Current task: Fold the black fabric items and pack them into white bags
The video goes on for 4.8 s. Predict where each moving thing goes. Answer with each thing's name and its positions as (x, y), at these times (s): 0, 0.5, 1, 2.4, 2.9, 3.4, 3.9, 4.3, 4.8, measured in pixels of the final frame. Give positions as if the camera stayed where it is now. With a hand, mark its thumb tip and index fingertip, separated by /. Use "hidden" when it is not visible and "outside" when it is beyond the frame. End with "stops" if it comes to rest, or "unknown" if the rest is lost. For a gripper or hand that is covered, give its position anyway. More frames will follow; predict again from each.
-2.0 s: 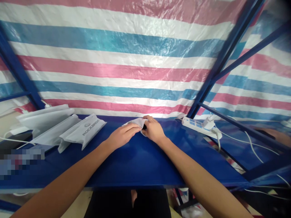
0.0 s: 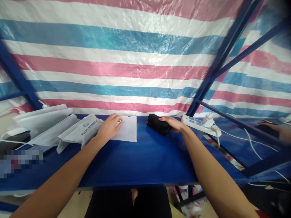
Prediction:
frosted white plastic bag: (125, 129) (122, 133) (119, 136) (116, 136) stops
black fabric balaclava: (151, 130) (154, 128) (150, 128) (157, 147) (158, 142) (165, 146) (167, 141) (172, 138) (172, 138)
white ROCKBROS plastic bag: (82, 130) (82, 130) (82, 130) (82, 130) (82, 130) (82, 130) (82, 130) (71, 134) (106, 120)
left hand: (123, 122)/(122, 122) (128, 128)/(124, 126) (128, 129)/(126, 122) unknown

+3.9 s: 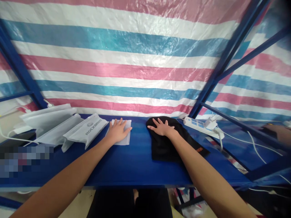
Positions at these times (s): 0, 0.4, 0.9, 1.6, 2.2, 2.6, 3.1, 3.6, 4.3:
black fabric balaclava: (170, 143) (177, 140) stops
white ROCKBROS plastic bag: (86, 130) (76, 133) (111, 120) (127, 125) (128, 125) (134, 121) (134, 123) (138, 119) (136, 115)
black fabric balaclava: hidden hidden hidden hidden hidden hidden (136, 122) (147, 122) (148, 123)
left hand: (131, 127)/(126, 121) (109, 120)/(96, 110) (127, 123)/(130, 110) (132, 121)/(135, 120) (129, 119)/(131, 118) (119, 114)/(120, 114) (125, 119)/(128, 117) (132, 122)/(125, 107) (124, 117)/(124, 122)

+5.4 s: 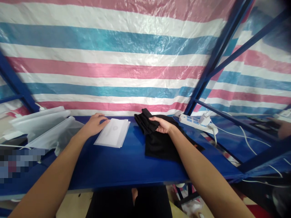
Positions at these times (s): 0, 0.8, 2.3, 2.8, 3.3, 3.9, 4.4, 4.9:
black fabric balaclava: (146, 122) (145, 123) (158, 128) (161, 137) (169, 135) (165, 138) (167, 138) (167, 138)
left hand: (110, 121)/(108, 120) (123, 129)/(120, 122) (157, 154)/(152, 139) (162, 150)/(162, 155) (154, 139)/(153, 138) (147, 138)/(144, 122) (148, 141)/(147, 130) (115, 125)/(113, 121)
right hand: (149, 119)/(148, 121) (150, 116)/(147, 120) (161, 107)/(163, 107) (150, 116)/(154, 113) (177, 117)/(174, 110) (165, 117)/(163, 112) (177, 112)/(177, 110) (125, 132)/(122, 125)

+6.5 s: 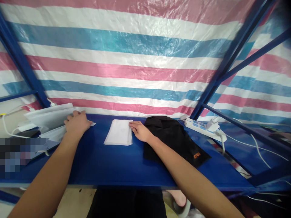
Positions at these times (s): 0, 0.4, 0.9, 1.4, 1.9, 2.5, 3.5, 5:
frosted white plastic bag: (61, 133) (77, 126) (113, 125) (117, 127) (119, 127) (123, 122) (126, 127) (126, 119)
black fabric balaclava: hidden hidden hidden hidden hidden hidden (132, 124) (138, 127)
left hand: (93, 119)/(84, 114) (102, 116)/(103, 114) (125, 127)/(128, 123) (126, 126)/(126, 125) (124, 119)/(124, 120) (113, 115)/(112, 115) (124, 123)/(124, 122) (115, 114)/(111, 121)
right hand: (132, 127)/(127, 126) (130, 127)/(128, 122) (128, 128)/(126, 122) (128, 126)/(126, 126) (129, 121)/(128, 123) (138, 114)/(137, 116) (132, 130)/(130, 119) (139, 126)/(138, 125)

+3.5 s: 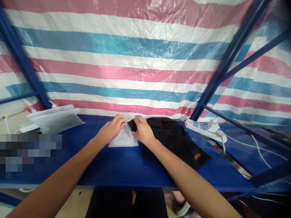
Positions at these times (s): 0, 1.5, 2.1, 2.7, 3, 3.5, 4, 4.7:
frosted white plastic bag: (127, 127) (126, 120) (124, 125) (122, 136) (124, 137) (126, 140) (110, 141) (110, 141)
black fabric balaclava: (132, 125) (138, 128) (150, 117) (150, 116) (150, 116) (144, 118) (132, 123) (155, 130)
left hand: (125, 124)/(124, 123) (116, 115)/(112, 122) (122, 127)/(122, 122) (118, 124)/(116, 128) (127, 133)/(128, 125) (129, 128)/(128, 118) (129, 123)/(128, 118) (156, 162)/(148, 141)
right hand: (132, 131)/(130, 120) (140, 127)/(139, 126) (157, 116)/(157, 117) (157, 115)/(156, 114) (157, 115)/(156, 115) (153, 114)/(148, 115) (142, 119)/(146, 111) (160, 103)/(161, 102)

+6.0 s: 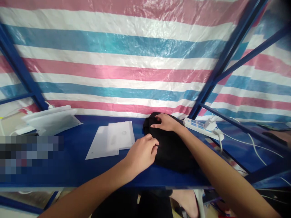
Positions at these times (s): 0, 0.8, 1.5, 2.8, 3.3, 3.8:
frosted white plastic bag: (103, 143) (112, 145) (114, 137) (112, 137) (114, 133) (114, 133)
frosted white plastic bag: (55, 122) (55, 122) (55, 122) (55, 122) (51, 123) (99, 110)
left hand: (155, 146)/(159, 148) (117, 137)/(111, 130) (123, 125)/(119, 119) (122, 124)/(124, 121) (82, 113)/(79, 112) (97, 105)/(101, 99)
right hand: (153, 125)/(154, 119) (129, 129)/(128, 131) (125, 133)/(127, 126) (118, 151)/(120, 139) (118, 149)/(120, 136) (121, 132)/(123, 121)

